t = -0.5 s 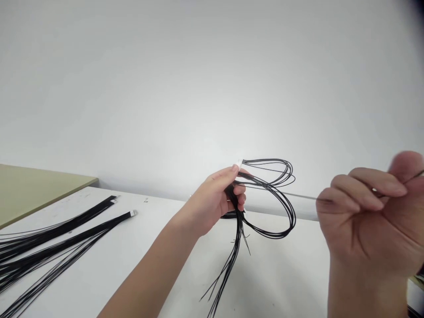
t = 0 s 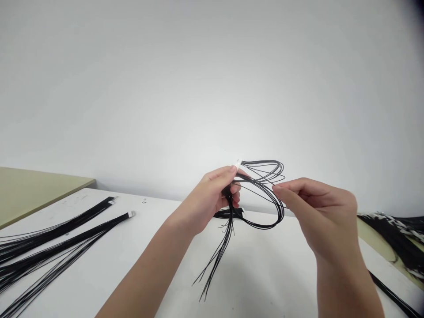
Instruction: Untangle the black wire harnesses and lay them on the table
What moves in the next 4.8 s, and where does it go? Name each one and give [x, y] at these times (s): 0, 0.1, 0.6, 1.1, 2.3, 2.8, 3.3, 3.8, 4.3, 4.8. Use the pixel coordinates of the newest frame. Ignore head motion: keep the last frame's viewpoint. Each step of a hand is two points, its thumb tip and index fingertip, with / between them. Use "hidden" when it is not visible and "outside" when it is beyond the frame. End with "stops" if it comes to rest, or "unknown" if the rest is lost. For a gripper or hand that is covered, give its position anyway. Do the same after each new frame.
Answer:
looped black wire harness with white connectors: [252, 181] [252, 181] [253, 181] [254, 185] [250, 178] [245, 165] [247, 166] [249, 175] [250, 180] [254, 186]
left hand: [237, 165]/[248, 179] [239, 165]/[249, 180] [239, 167]/[251, 181] [242, 168]/[253, 184] [233, 164]/[245, 177] [217, 155]/[232, 162] [223, 158]/[239, 165] [231, 162]/[241, 174] [233, 163]/[244, 178] [236, 165]/[248, 182]
right hand: [277, 189]/[277, 194] [276, 189]/[276, 196] [277, 189]/[276, 195] [274, 190]/[273, 195] [263, 189]/[266, 190] [247, 196]/[248, 195] [252, 191]/[254, 198] [359, 169]/[349, 166] [294, 191]/[295, 185] [278, 193]/[274, 190]

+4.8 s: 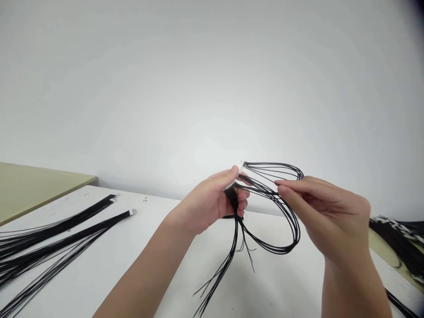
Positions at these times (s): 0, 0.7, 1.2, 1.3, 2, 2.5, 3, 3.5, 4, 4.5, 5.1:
looped black wire harness with white connectors: [258, 186] [261, 194] [259, 193] [259, 192] [261, 203] [263, 180] [254, 157] [252, 153] [261, 173] [260, 178] [260, 188]
left hand: [240, 164]/[252, 182] [250, 175]/[260, 199] [250, 174]/[259, 197] [251, 174]/[258, 196] [250, 181]/[253, 212] [234, 162]/[245, 183] [214, 150]/[228, 165] [215, 150]/[230, 166] [230, 159]/[241, 179] [235, 162]/[240, 179] [240, 167]/[249, 186]
right hand: [283, 194]/[279, 191] [273, 190]/[272, 196] [273, 188]/[269, 196] [271, 187]/[268, 196] [262, 191]/[258, 201] [297, 171]/[306, 163] [253, 192]/[250, 201] [256, 192]/[254, 200] [350, 175]/[334, 168] [382, 165]/[354, 155] [280, 196]/[285, 209]

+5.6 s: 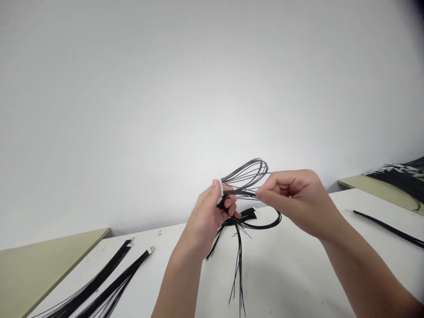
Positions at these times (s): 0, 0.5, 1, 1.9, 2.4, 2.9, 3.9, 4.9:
looped black wire harness with white connectors: [241, 192] [242, 192] [243, 193] [238, 181] [239, 180] [230, 172] [235, 178] [236, 187]
left hand: [219, 179]/[233, 193] [221, 179]/[235, 192] [225, 182]/[240, 195] [209, 175]/[221, 187] [211, 175]/[224, 189] [197, 174]/[212, 183] [204, 175]/[222, 181] [212, 176]/[226, 189]
right hand: [262, 196]/[272, 207] [264, 198]/[276, 209] [256, 190]/[261, 201] [255, 184]/[253, 174] [243, 184]/[249, 173] [234, 200]/[235, 209] [241, 196]/[237, 201] [280, 177]/[277, 174]

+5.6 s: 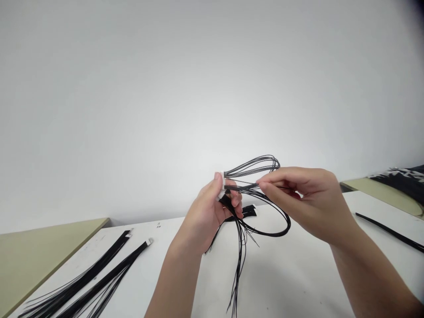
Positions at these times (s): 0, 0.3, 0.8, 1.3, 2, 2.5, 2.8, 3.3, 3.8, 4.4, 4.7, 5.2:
looped black wire harness with white connectors: [245, 188] [246, 191] [246, 195] [247, 195] [240, 166] [242, 163] [244, 163] [248, 163] [253, 166] [256, 170] [255, 164] [251, 164]
left hand: [222, 172]/[236, 190] [231, 177]/[244, 196] [234, 180]/[248, 201] [237, 180]/[255, 201] [205, 170]/[224, 179] [206, 170]/[224, 176] [207, 170]/[227, 176] [208, 170]/[233, 178] [210, 170]/[239, 186] [217, 173]/[245, 192] [215, 172]/[241, 191] [211, 173]/[238, 186]
right hand: [264, 187]/[262, 195] [258, 189]/[257, 197] [255, 190]/[253, 203] [255, 188]/[252, 199] [253, 192]/[262, 201] [246, 202]/[243, 207] [246, 202]/[243, 205] [245, 201]/[240, 200] [244, 198]/[242, 202] [242, 199]/[240, 205] [242, 193]/[241, 203] [247, 195]/[243, 201]

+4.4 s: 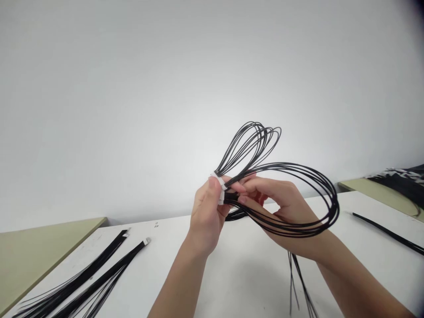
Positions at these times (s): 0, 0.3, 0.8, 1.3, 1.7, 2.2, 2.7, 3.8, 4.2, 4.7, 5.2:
looped black wire harness with white connectors: [255, 169] [254, 163] [250, 163] [242, 160] [242, 159] [243, 172] [241, 181] [245, 189] [247, 193] [242, 166] [244, 163]
left hand: [215, 171]/[244, 191] [213, 170]/[239, 190] [209, 171]/[236, 184] [201, 168]/[230, 184] [200, 168]/[227, 182] [207, 169]/[227, 180] [216, 170]/[233, 180] [229, 176]/[245, 190] [232, 178]/[252, 195] [206, 167]/[223, 171] [208, 167]/[225, 170]
right hand: [241, 198]/[239, 204] [241, 191]/[240, 202] [246, 194]/[241, 200] [256, 196]/[262, 211] [258, 188]/[265, 202] [331, 147]/[327, 145] [295, 173]/[301, 180] [259, 188]/[260, 201] [252, 187]/[245, 193] [261, 184]/[263, 187] [255, 204]/[255, 213]

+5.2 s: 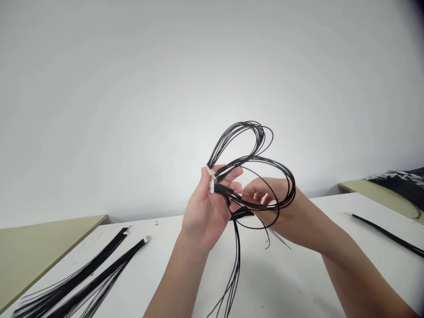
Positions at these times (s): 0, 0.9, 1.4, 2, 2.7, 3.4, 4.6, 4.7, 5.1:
looped black wire harness with white connectors: [242, 163] [234, 159] [244, 175] [247, 187] [247, 189] [244, 191] stops
left hand: [206, 166]/[223, 169] [201, 166]/[214, 167] [217, 168]/[233, 173] [228, 173]/[241, 189] [229, 175]/[244, 189] [230, 175]/[250, 188] [232, 176]/[255, 187] stops
right hand: [252, 203]/[252, 212] [313, 159]/[311, 172] [372, 128]/[362, 137] [269, 190]/[267, 195] [269, 186]/[267, 194] [255, 187]/[252, 194] [257, 186]/[254, 194] [256, 186]/[253, 193] [254, 187]/[254, 197]

